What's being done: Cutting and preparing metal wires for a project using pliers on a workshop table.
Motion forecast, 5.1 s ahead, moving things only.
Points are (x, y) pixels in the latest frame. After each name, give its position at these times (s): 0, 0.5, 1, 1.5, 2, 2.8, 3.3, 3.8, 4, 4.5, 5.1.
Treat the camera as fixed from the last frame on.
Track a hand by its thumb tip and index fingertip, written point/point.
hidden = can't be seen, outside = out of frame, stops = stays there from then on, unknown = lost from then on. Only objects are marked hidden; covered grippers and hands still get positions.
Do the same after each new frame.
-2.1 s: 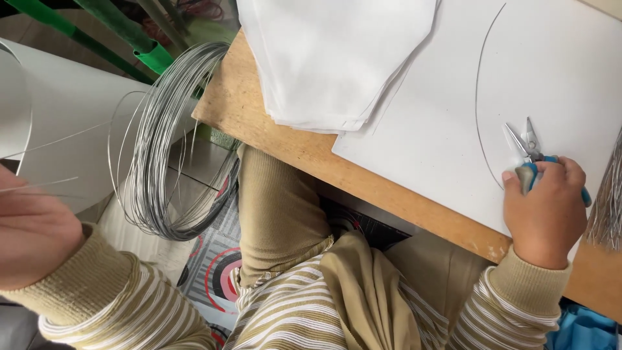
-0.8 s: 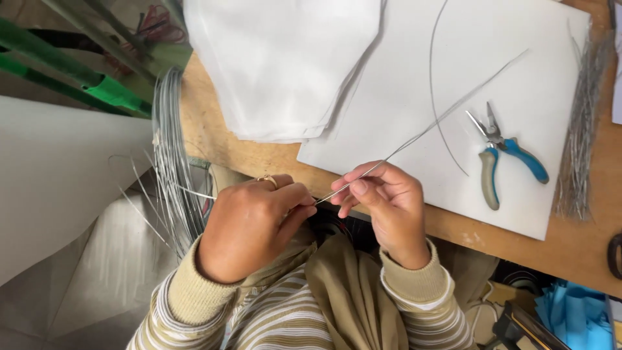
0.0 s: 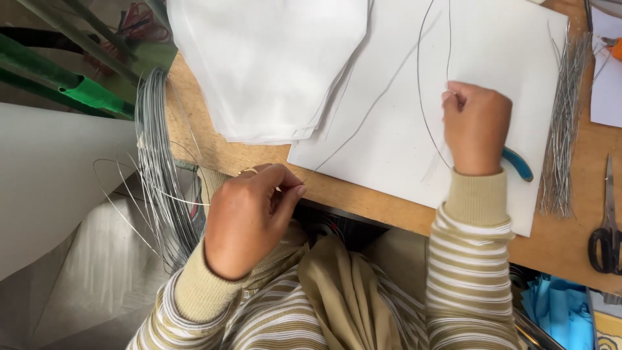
coil of silver wire: (164, 170) (164, 170) (164, 170) (161, 177) (171, 171) (181, 174) (188, 172) (195, 176) (192, 178) (178, 182) (181, 183)
cut length of silver wire: (448, 76) (458, 85) stops
cut length of silver wire: (369, 112) (425, 147) (324, 167) (208, 171) (274, 172) (316, 229) (333, 277) (378, 253) (398, 226) (409, 212) (448, 209)
left hand: (298, 187)/(290, 195) (308, 193)/(305, 196) (285, 208)/(298, 207) (145, 282)/(129, 295) (167, 259)/(131, 299) (315, 254)/(305, 254) (329, 303)/(326, 282) (330, 266)/(333, 280) (322, 254)/(325, 269) (366, 241)/(367, 257) (345, 254)/(338, 271)
right hand: (450, 95)/(450, 84) (420, 141)/(398, 136) (307, 201)/(304, 195) (233, 193)/(217, 169) (267, 201)/(251, 204) (320, 205)/(294, 210) (342, 234)/(329, 249) (401, 234)/(399, 230) (425, 213)/(426, 209) (414, 206)/(412, 201) (507, 181)/(512, 178)

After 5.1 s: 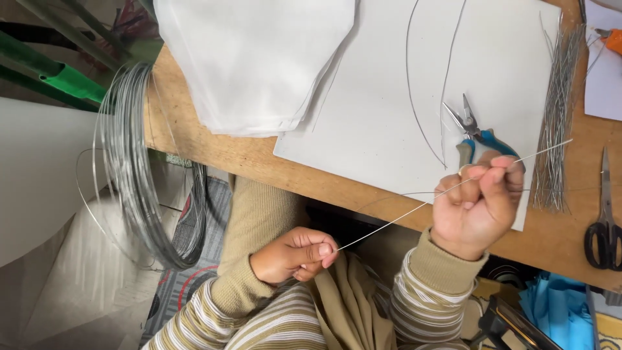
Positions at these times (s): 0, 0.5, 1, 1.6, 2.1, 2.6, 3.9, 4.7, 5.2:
coil of silver wire: (151, 169) (137, 171) (151, 168) (145, 171) (138, 174) (134, 175) (126, 172) stops
cut length of silver wire: (432, 201) (364, 175) (387, 195) (382, 195) (384, 206) (372, 182) (356, 203) stops
left hand: (329, 248)/(323, 266) (355, 199)/(363, 208) (381, 204)/(387, 209) (353, 211)/(372, 222) (364, 221)/(368, 216) (364, 191)/(368, 184) (379, 198)/(381, 204) (361, 203)/(358, 216) (362, 201)/(369, 195)
right hand: (492, 172)/(497, 168) (501, 164)/(495, 112) (425, 171)/(422, 135) (426, 162)/(424, 124) (425, 159)/(420, 143) (408, 157)/(397, 148) (425, 174)/(424, 168) (422, 168)/(427, 166) (425, 162)/(431, 160)

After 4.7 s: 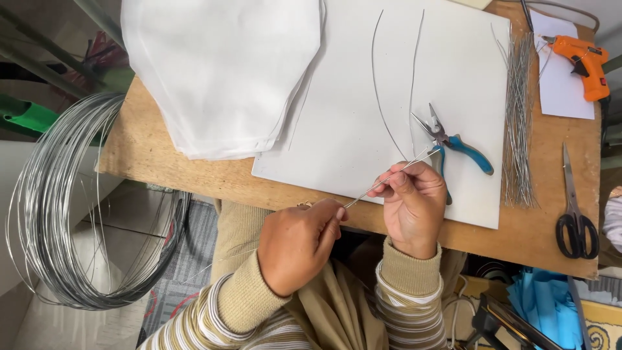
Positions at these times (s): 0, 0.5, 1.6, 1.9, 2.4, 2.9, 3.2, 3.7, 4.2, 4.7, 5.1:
cut length of silver wire: (330, 216) (331, 214) (316, 219) (317, 219) (318, 218) (318, 219) (318, 218) (317, 216) (320, 217) (320, 215) (336, 213)
left hand: (337, 214)/(336, 227) (339, 212)/(346, 206) (353, 202)/(349, 211) (353, 202)/(350, 209) (356, 203)/(357, 198) (354, 203)/(355, 202) (354, 202)/(354, 200) (354, 203)/(353, 201) (358, 200)/(357, 200) (358, 197)/(358, 201) (362, 203)/(367, 209)
right hand: (394, 175)/(399, 173) (395, 169)/(402, 167) (396, 177)/(429, 149) (413, 177)/(415, 173) (421, 170)/(428, 168) (409, 169)/(435, 154) (408, 170)/(436, 153) (410, 172)/(438, 157) (419, 179)/(441, 164) (428, 175)/(439, 165) (441, 175)/(443, 170)

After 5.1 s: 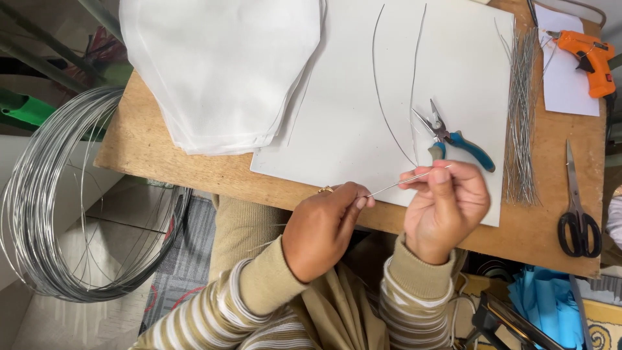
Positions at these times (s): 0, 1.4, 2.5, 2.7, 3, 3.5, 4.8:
blue and grey needle-nose pliers: (444, 136) (444, 136) (444, 136) (444, 136) (444, 136) (447, 140) (373, 194)
coil of silver wire: (92, 196) (123, 153) stops
cut length of silver wire: (335, 209) (398, 84) (401, 88) (395, 99) (390, 103) (385, 93) (400, 99)
left hand: (362, 199)/(367, 206) (443, 14)/outside (409, 63)/(427, 71) (388, 128)/(395, 115) (379, 135)/(382, 130) (377, 118)/(379, 117) (385, 130)/(389, 123)
right hand: (443, 172)/(444, 167) (359, 169)/(348, 169) (356, 170)/(349, 172) (356, 173)/(349, 172) (365, 172)/(357, 169) (433, 167)/(455, 165) (390, 214)/(394, 228)

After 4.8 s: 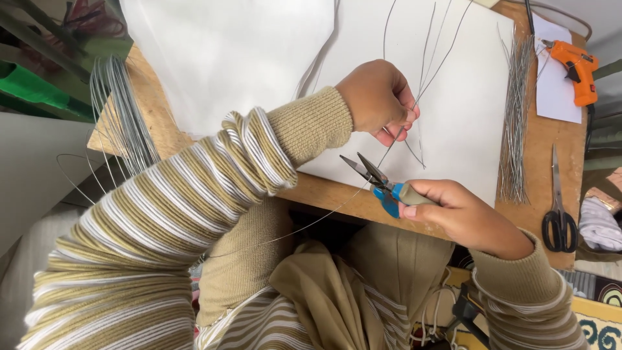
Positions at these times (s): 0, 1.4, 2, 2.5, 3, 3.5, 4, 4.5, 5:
blue and grey needle-nose pliers: (386, 188) (384, 181) (387, 175) (389, 169) (399, 163) (469, 133) (458, 134) stops
cut length of silver wire: (421, 94) (409, 89) (412, 86) (411, 82) (390, 45) (335, 53) (390, 89) (456, 126) (455, 136)
cut length of silver wire: hidden hidden hidden hidden (391, 48) (336, 56) (389, 86) (453, 123) (455, 130)
left hand: (402, 125)/(408, 117) (399, 119)/(398, 129) (384, 133)/(385, 131) (388, 111)/(396, 121) (378, 55)/(390, 54) (350, 78)/(350, 76) (368, 127)/(373, 128) (399, 167)/(413, 172) (397, 200)/(401, 198)
right hand: (401, 208)/(404, 221) (399, 198)/(389, 209) (390, 198)/(394, 200) (383, 187)/(399, 188) (396, 182)/(404, 175) (456, 148)/(480, 131) (455, 151)/(477, 129) (316, 170)/(312, 149) (220, 171)/(210, 142)

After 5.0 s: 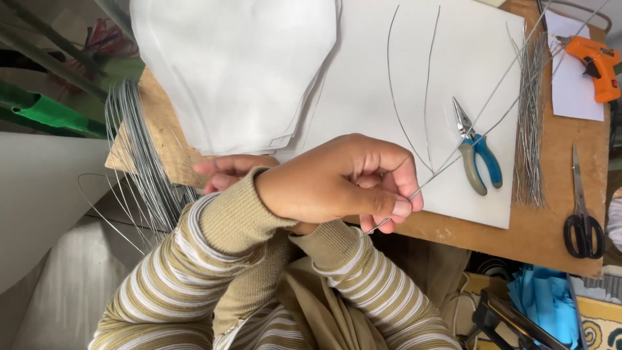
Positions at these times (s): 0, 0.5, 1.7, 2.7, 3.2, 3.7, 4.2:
coil of silver wire: (144, 167) (185, 174) (278, 164) (251, 182) (243, 191) (256, 194) (249, 188)
cut length of silver wire: (465, 146) (339, 112) (337, 14) (406, 176) (403, 188) (415, 218) (422, 235)
cut length of silver wire: (464, 141) (340, 112) (395, 99) stops
left hand: (407, 211)/(411, 209) (322, 181)/(322, 173) (340, 52)/(342, 43) (394, 154)/(409, 161) (403, 176)/(424, 168) (430, 211)/(438, 229) (439, 221)/(438, 245)
right hand: (233, 183)/(223, 155) (362, 220)/(357, 215) (373, 237)/(366, 234) (385, 196)/(385, 190) (385, 201)/(388, 211) (458, 194)/(453, 170) (470, 202)/(469, 177)

